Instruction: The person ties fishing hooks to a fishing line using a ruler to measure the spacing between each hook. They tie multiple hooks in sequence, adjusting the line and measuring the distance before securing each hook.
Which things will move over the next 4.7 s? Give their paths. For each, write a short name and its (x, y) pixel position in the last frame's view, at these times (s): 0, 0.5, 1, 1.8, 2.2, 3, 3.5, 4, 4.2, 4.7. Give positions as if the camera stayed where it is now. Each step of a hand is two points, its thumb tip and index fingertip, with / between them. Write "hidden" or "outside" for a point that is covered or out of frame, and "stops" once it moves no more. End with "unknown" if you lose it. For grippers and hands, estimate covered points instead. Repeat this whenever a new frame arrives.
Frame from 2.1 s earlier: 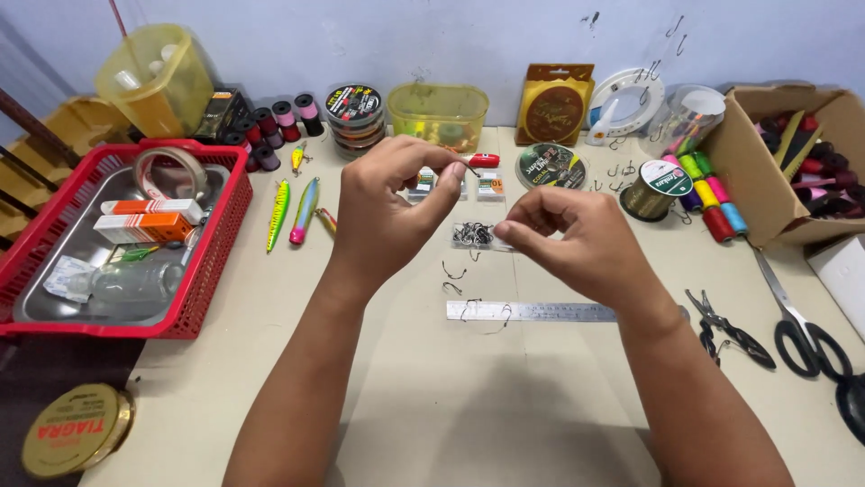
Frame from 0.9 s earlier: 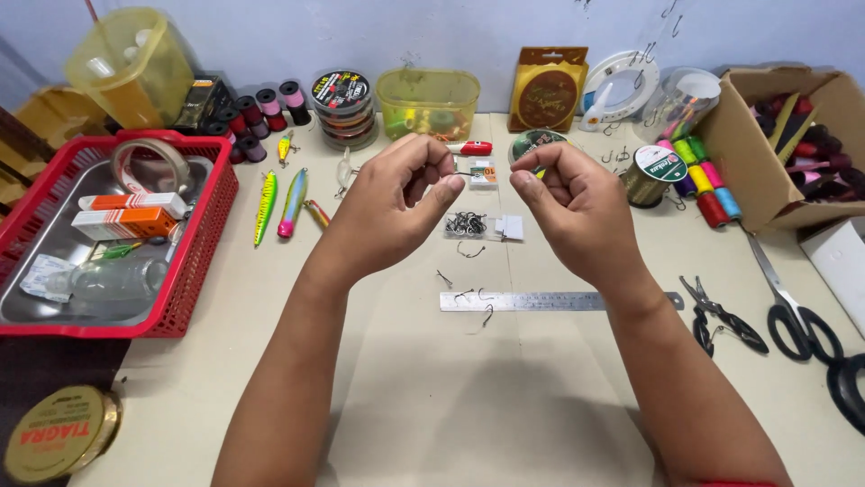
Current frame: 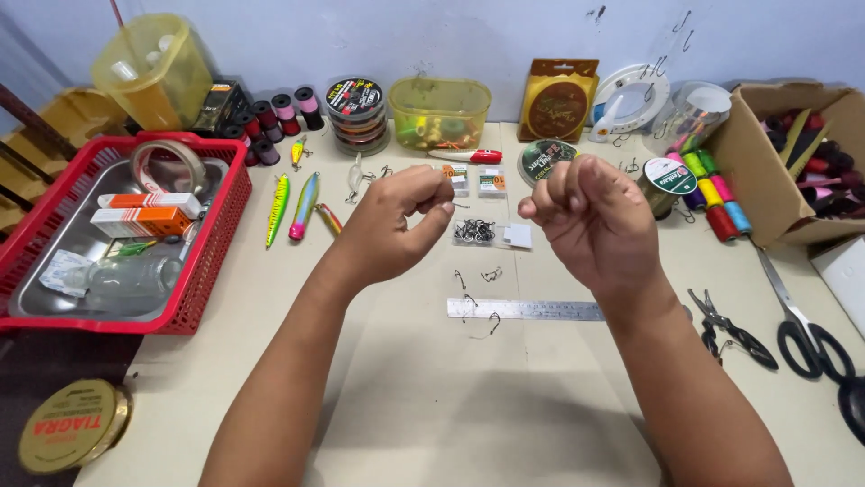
clear fishing line with black hooks tied on: (482, 277) (487, 279) (475, 277) (436, 308) (468, 302) (554, 371) (542, 417) (528, 413) (522, 401) (529, 397)
left hand: (443, 207)/(439, 217) (444, 201)/(447, 213) (421, 185)/(423, 196) (451, 180)/(453, 178) (495, 249)/(503, 175) (513, 321)/(523, 338) (459, 461)/(454, 462) (419, 441)/(371, 454) (405, 432)/(372, 455) (337, 364)/(344, 363)
right hand: (592, 164)/(584, 206) (572, 164)/(570, 200) (574, 161)/(555, 198) (450, 198)/(453, 202) (530, 198)/(522, 197) (692, 336)/(685, 332) (602, 458)/(569, 450) (504, 363)/(520, 376) (519, 362)/(502, 373) (568, 330)/(565, 326)

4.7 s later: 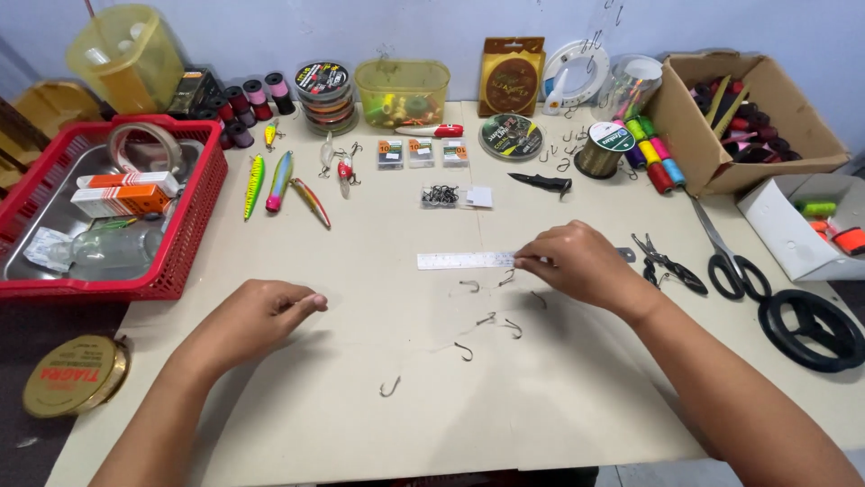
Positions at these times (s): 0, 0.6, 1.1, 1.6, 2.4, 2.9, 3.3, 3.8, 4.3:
clear fishing line with black hooks tied on: (489, 319) (503, 300) (505, 302) (501, 292) (517, 297) (511, 302) (501, 301) stops
left hand: (315, 299)/(322, 304) (313, 287)/(310, 253) (454, 286)/(467, 277) (475, 289)/(477, 273) (489, 293)/(506, 288) (492, 292)/(503, 290) (489, 288)/(500, 290) (497, 291)/(504, 289) (494, 284)/(502, 282)
right hand: (520, 261)/(519, 259) (579, 285)/(573, 286) (515, 264)/(510, 258) (509, 274)/(509, 276) (564, 306)/(564, 291) (540, 295)/(535, 288) (522, 292)/(517, 295) (514, 291)/(514, 290) (513, 300)/(512, 297)

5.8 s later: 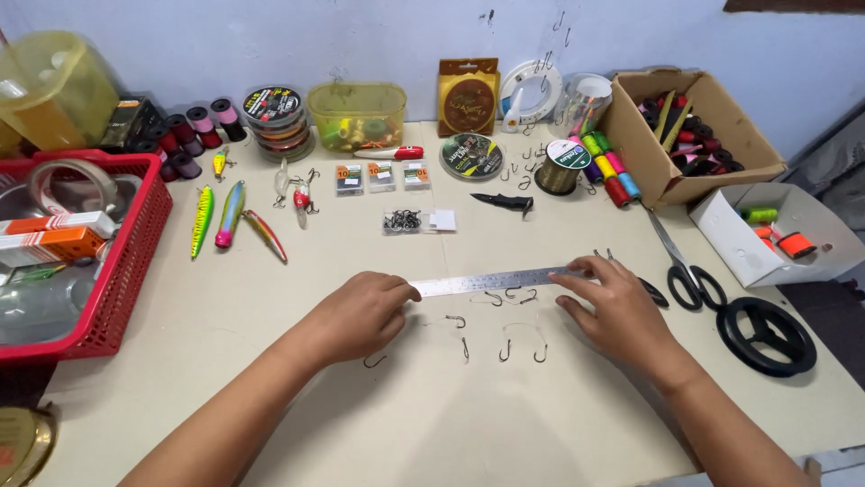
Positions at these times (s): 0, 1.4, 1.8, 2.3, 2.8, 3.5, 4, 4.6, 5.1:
clear fishing line with black hooks tied on: (484, 319) (480, 301) (475, 261) (482, 263) (480, 257) (485, 284) (479, 271) (491, 283) (491, 291)
left hand: (401, 313)/(414, 302) (363, 294)/(367, 290) (340, 258)/(341, 258) (343, 255)/(343, 254) (339, 256)/(341, 258) (344, 285)/(346, 286) (336, 282)/(339, 283) (346, 306)/(350, 308) (354, 312)/(353, 315)
right hand: (561, 298)/(554, 281) (581, 269)/(572, 262) (603, 250)/(599, 258) (608, 240)/(609, 247) (605, 238)/(602, 250) (612, 259)/(612, 268) (609, 257)/(608, 262) (620, 257)/(620, 263) (619, 260)/(620, 261)

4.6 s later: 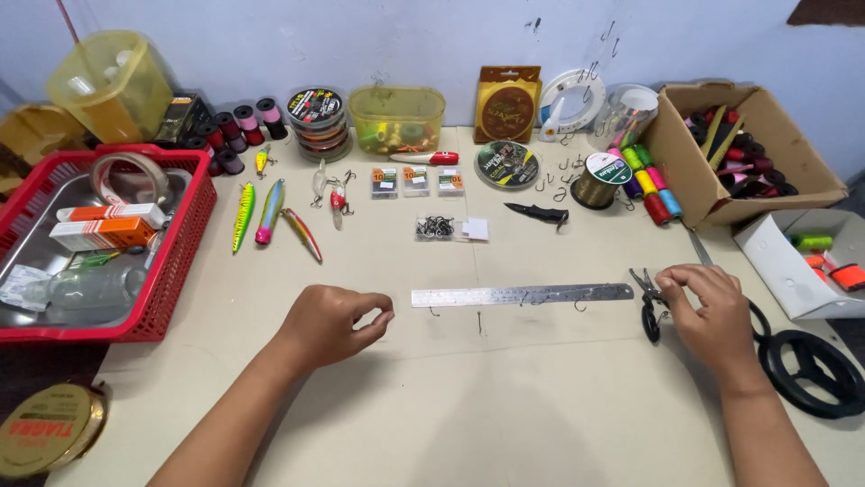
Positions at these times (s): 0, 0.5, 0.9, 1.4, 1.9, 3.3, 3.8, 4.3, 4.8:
clear fishing line with black hooks tied on: (524, 299) (525, 308) (521, 306) (528, 298) (534, 276) (473, 299) (480, 297) (492, 302) (490, 307)
left hand: (381, 313)/(384, 315) (389, 320)/(388, 323) (385, 310)/(385, 310) (379, 298)/(385, 301) (398, 256)/(403, 258) (424, 263)/(428, 267) (431, 266)/(432, 271) (439, 281)/(436, 286) (436, 282)/(432, 287)
right hand: (660, 281)/(659, 287) (658, 284)/(659, 285) (654, 285)/(653, 287) (660, 283)/(659, 288) (671, 284)/(666, 289) (470, 274)/(462, 276) (476, 270)/(469, 271) (487, 285)/(480, 287) (488, 287)/(480, 287)

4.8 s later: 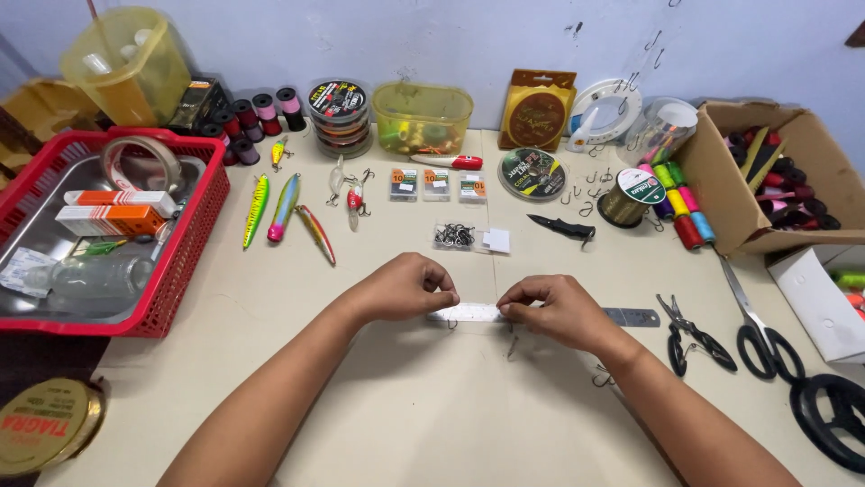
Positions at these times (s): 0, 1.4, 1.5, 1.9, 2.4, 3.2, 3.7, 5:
clear fishing line with black hooks tied on: (511, 331) (507, 318) (507, 317) (509, 313) (531, 328) (531, 324) (465, 325) (508, 327)
left hand: (456, 301)/(450, 305) (475, 300)/(473, 301) (474, 301)/(472, 302) (474, 297)/(475, 295) (445, 313)/(452, 311) (426, 296)/(434, 291) (434, 296)/(441, 290) (423, 310)/(424, 309)
right hand: (510, 310)/(501, 309) (515, 299)/(506, 298) (517, 297)/(509, 296) (521, 296)/(513, 302) (542, 324)/(533, 332) (551, 304)/(544, 297) (466, 307)/(465, 308) (509, 302)/(506, 303)

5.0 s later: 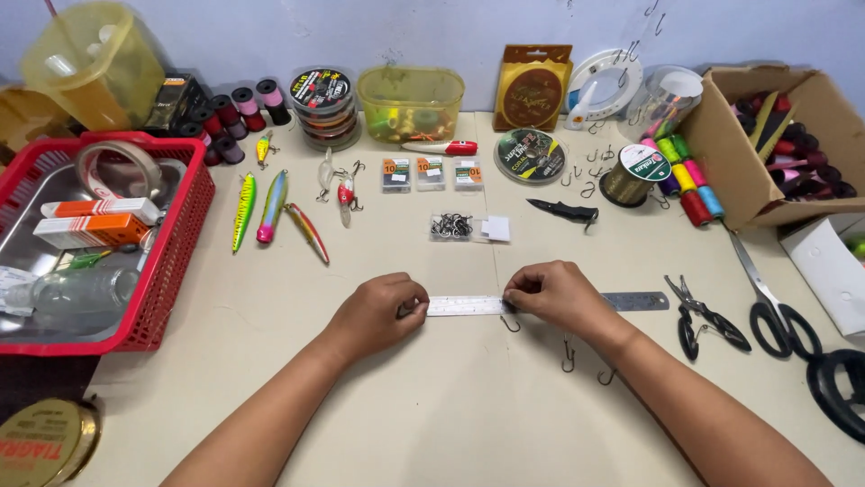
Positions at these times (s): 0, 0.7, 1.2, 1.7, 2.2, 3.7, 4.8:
left hand: (422, 307)/(423, 306) (417, 304)/(417, 302) (419, 300)/(418, 301) (418, 299)/(419, 300) (418, 299)/(418, 299) (419, 300)/(419, 299) (476, 239)/(484, 235)
right hand: (511, 293)/(508, 294) (506, 297)/(507, 295) (507, 296)/(507, 295) (508, 296)/(508, 296) (506, 296)/(508, 296) (506, 295)/(509, 297) (504, 242)/(492, 238)

